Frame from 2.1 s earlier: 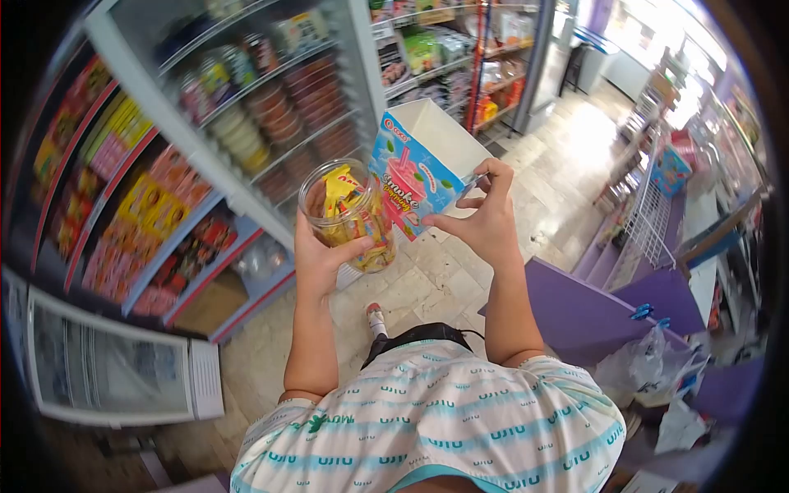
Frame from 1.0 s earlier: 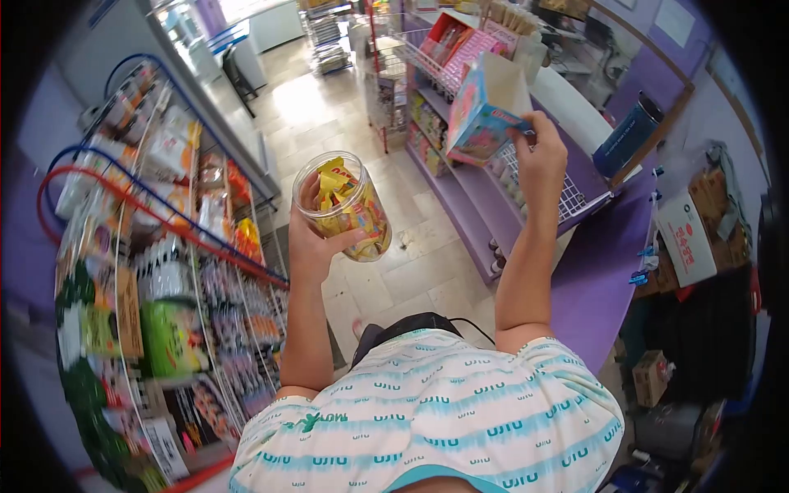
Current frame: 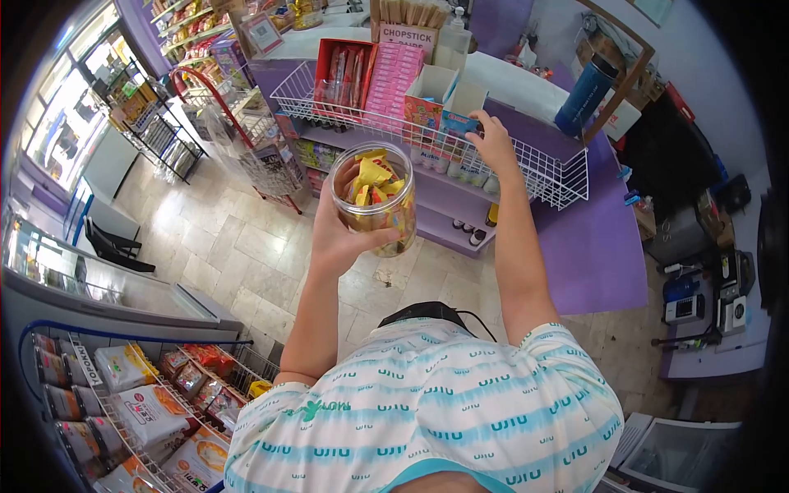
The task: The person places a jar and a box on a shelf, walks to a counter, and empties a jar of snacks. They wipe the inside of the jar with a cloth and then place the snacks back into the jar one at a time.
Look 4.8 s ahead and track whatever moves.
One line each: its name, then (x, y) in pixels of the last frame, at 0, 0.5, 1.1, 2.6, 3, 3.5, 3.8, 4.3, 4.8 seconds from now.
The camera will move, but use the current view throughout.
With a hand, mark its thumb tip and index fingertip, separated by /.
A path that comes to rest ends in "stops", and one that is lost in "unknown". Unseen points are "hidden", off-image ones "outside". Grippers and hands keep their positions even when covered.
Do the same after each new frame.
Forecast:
clear jar of yellow candies: (375, 198) (547, 127) (573, 144) stops
left hand: (399, 236)/(356, 163) (553, 170)/(528, 89) (548, 162)/(535, 126) (710, 358)/(713, 356) (716, 287)/(717, 286) (687, 196)/(686, 193) (656, 137)/(651, 130) (606, 75)/(599, 69) (562, 43)/(558, 38)
right hand: (469, 135)/(474, 119) (537, 160)/(578, 100) (569, 140)/(598, 123) (690, 362)/(696, 357) (703, 298)/(705, 293) (683, 206)/(681, 200) (656, 149)/(652, 139) (610, 88)/(603, 80) (559, 44)/(554, 40)

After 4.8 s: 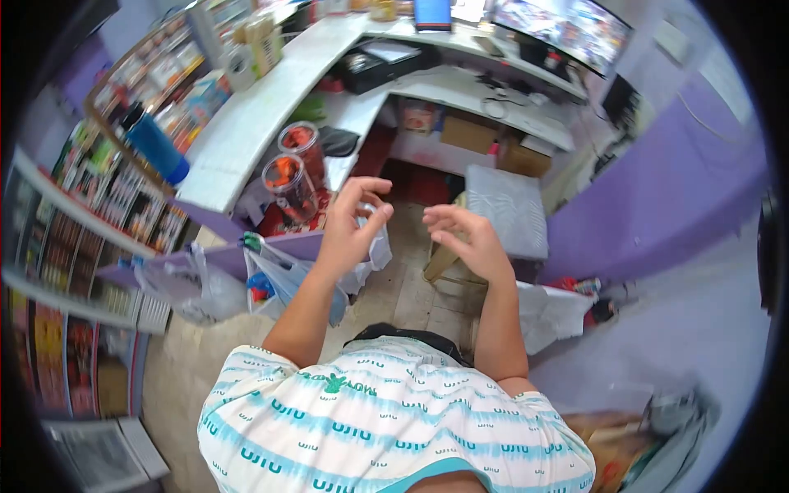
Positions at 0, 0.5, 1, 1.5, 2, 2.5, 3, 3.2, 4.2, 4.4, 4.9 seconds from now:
clear plastic jar for red snacks: (303, 150) (308, 153) (321, 139) (342, 101) (328, 105) (319, 108) (320, 117) (324, 110) (330, 85) (331, 87) (335, 90)
gray and yellow cloth: (338, 141) (338, 141) (325, 139) (308, 58) (292, 65) stops
bunch of red snack packets: (303, 153) (314, 156) (331, 133) (354, 82) (337, 85) (328, 89) (328, 95) (334, 85) (335, 79) stops
left hand: (387, 208)/(387, 186) (308, 155)/(299, 143) (316, 130)/(308, 129) (325, 81)/(324, 89) (309, 134)/(315, 131) (322, 144)/(306, 146) (313, 141)/(308, 143) (322, 129)/(314, 132) (335, 138)/(301, 143) (345, 135)/(309, 134) (344, 132)/(312, 131)
right hand: (435, 237)/(431, 214) (381, 166)/(372, 155) (336, 138)/(329, 123) (328, 34)/(321, 29) (364, 83)/(327, 70) (332, 89)/(316, 66) (331, 92)/(317, 76) (334, 85)/(319, 73) (339, 82)/(327, 58) (338, 84)/(327, 59) (343, 81)/(333, 62)

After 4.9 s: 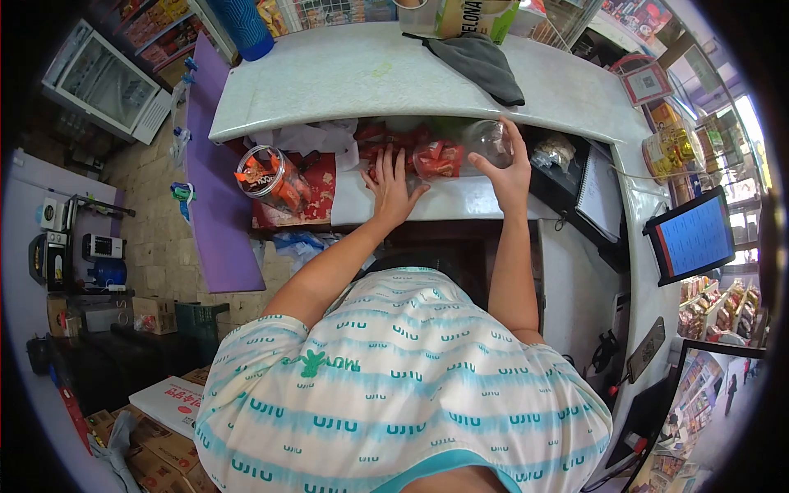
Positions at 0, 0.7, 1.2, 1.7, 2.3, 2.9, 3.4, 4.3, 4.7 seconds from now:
clear plastic jar for red snacks: (465, 150) (494, 153) (477, 152) (518, 157) (393, 107) (409, 140) (414, 123) (423, 118) (418, 132)
gray and yellow cloth: (481, 65) (481, 65) (481, 65) (481, 65) (469, 59) (405, 65) (460, 90) (458, 109) (477, 66)
bunch of red snack packets: (409, 152) (424, 150) (418, 154) (423, 171) stops
left hand: (428, 190)/(400, 150) (414, 181)/(412, 157) (440, 186)/(408, 147) (447, 195)/(423, 149) (350, 106)/(387, 87) (378, 115)/(401, 95) (435, 159)/(389, 65) (433, 180)/(396, 87) (382, 133)/(409, 85)
right hand: (475, 155)/(504, 122) (499, 161)/(530, 127) (484, 163)/(517, 121) (532, 165)/(566, 133) (487, 78)/(489, 61) (415, 104)/(417, 60) (463, 34)/(453, 45) (448, 57)/(461, 65) (481, 64)/(477, 56)

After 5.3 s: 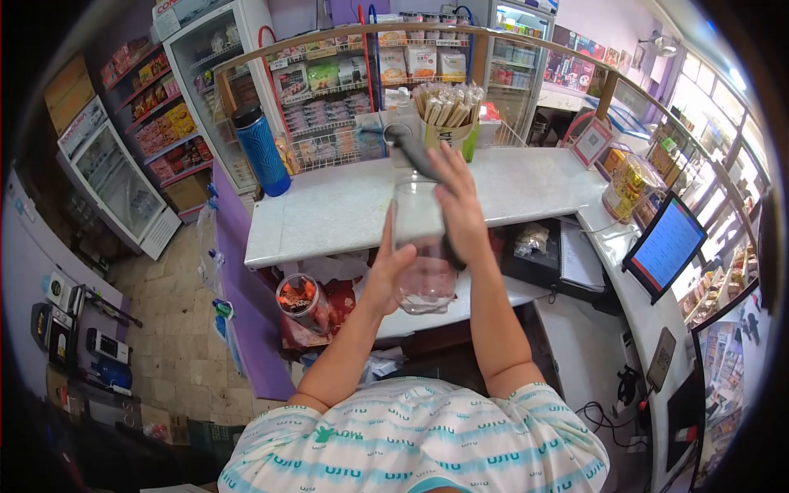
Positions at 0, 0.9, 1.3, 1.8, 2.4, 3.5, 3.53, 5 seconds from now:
clear plastic jar for red snacks: (422, 240) (439, 213) (456, 247) (454, 249) (457, 236) (499, 269) stops
gray and yellow cloth: (425, 166) (469, 238) (435, 212) (427, 211) (440, 183) (523, 265) (520, 266) (491, 241)
left hand: (413, 251)/(396, 210) (412, 234)/(373, 195) (434, 240)/(445, 205) (457, 237)/(417, 184) (481, 250)/(413, 191) (421, 286)/(419, 277) (423, 288)/(422, 278) (463, 265)/(459, 239)
right hand: (434, 194)/(431, 157) (498, 216)/(482, 213) (437, 203)/(428, 189) (415, 210)/(415, 189) (409, 196)/(415, 183) (506, 269)/(519, 264) (503, 269)/(516, 264) (507, 203)/(482, 209)

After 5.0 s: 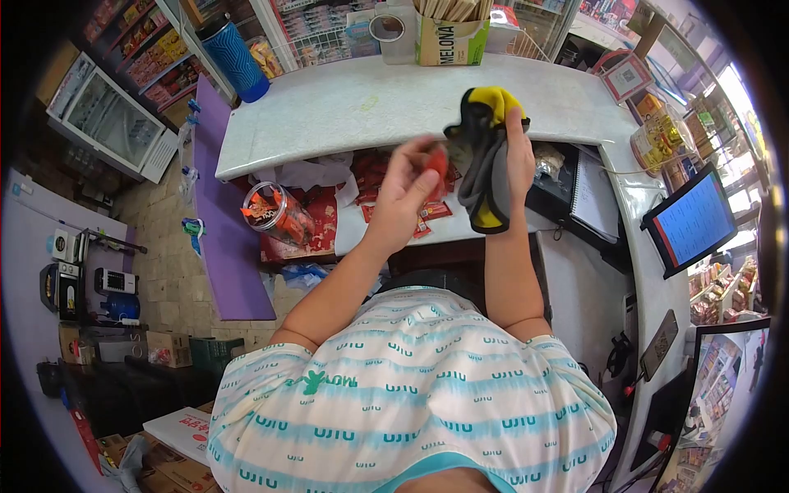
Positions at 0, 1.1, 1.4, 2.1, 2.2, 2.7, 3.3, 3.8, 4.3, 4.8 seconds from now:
gray and yellow cloth: (487, 154) (425, 134) (471, 134) (573, 197) (568, 195) (534, 184) (436, 170) (443, 136) (459, 148) (579, 192)
red snack packet: (438, 165) (400, 145) (455, 147) (488, 202) (488, 202) (488, 202) hidden hidden hidden hidden
red snack packet: hidden hidden hidden (444, 210) (444, 210) (433, 208) (426, 180) (417, 144) (423, 129) (518, 140)
left hand: (444, 179)/(444, 146) (413, 138)/(424, 137) (457, 151)/(461, 140) (489, 179)/(499, 169) (447, 199)/(460, 194) (412, 214)/(420, 202) (428, 179)/(440, 179) (418, 162)/(408, 130) (420, 123)/(418, 121) (502, 136)/(505, 129)
right hand: (511, 110)/(477, 114) (413, 127)/(424, 115) (486, 97)/(474, 106) (615, 160)/(596, 149) (605, 155)/(586, 145) (570, 143)/(546, 134) (429, 130)/(432, 138) (418, 145)/(431, 134) (443, 134)/(445, 126) (584, 158)/(595, 149)

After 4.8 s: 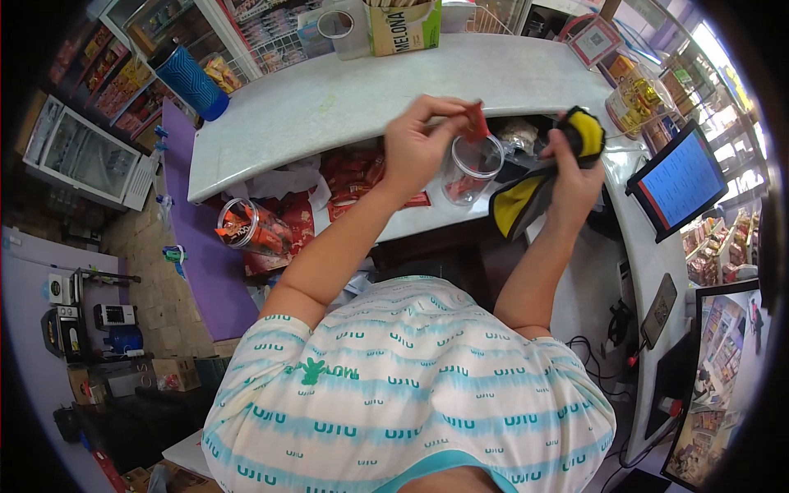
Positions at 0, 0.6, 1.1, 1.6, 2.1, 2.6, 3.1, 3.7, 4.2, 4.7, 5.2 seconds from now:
gray and yellow cloth: (552, 166) (543, 161) (430, 141) (421, 144) (410, 143) (434, 118) (422, 117) (598, 187) (552, 148) (460, 131) (402, 118)
red snack packet: (415, 200) (418, 197) (374, 152) (398, 169) (388, 178) (387, 157) (435, 158) (476, 161) hidden hidden hidden
red snack packet: hidden hidden hidden hidden hidden hidden hidden hidden (412, 175) (404, 146) (400, 148)
left hand: (461, 118)/(462, 110) (421, 208)/(428, 195) (371, 149)/(375, 131) (397, 166)/(406, 138) (375, 160)/(382, 142) (400, 154)/(387, 129) (407, 164)/(416, 145) (482, 162)/(488, 148) (405, 192)/(412, 174) (397, 152)/(399, 127) (394, 156)/(415, 152)
right hand: (553, 129)/(564, 118) (545, 130)/(553, 105) (402, 151)/(416, 104) (395, 88)/(388, 107) (388, 156)/(386, 141) (404, 117)/(415, 105) (409, 113)/(418, 105) (659, 171)/(628, 147) (576, 120)/(548, 111) (449, 126)/(453, 90) (394, 84)/(395, 100)

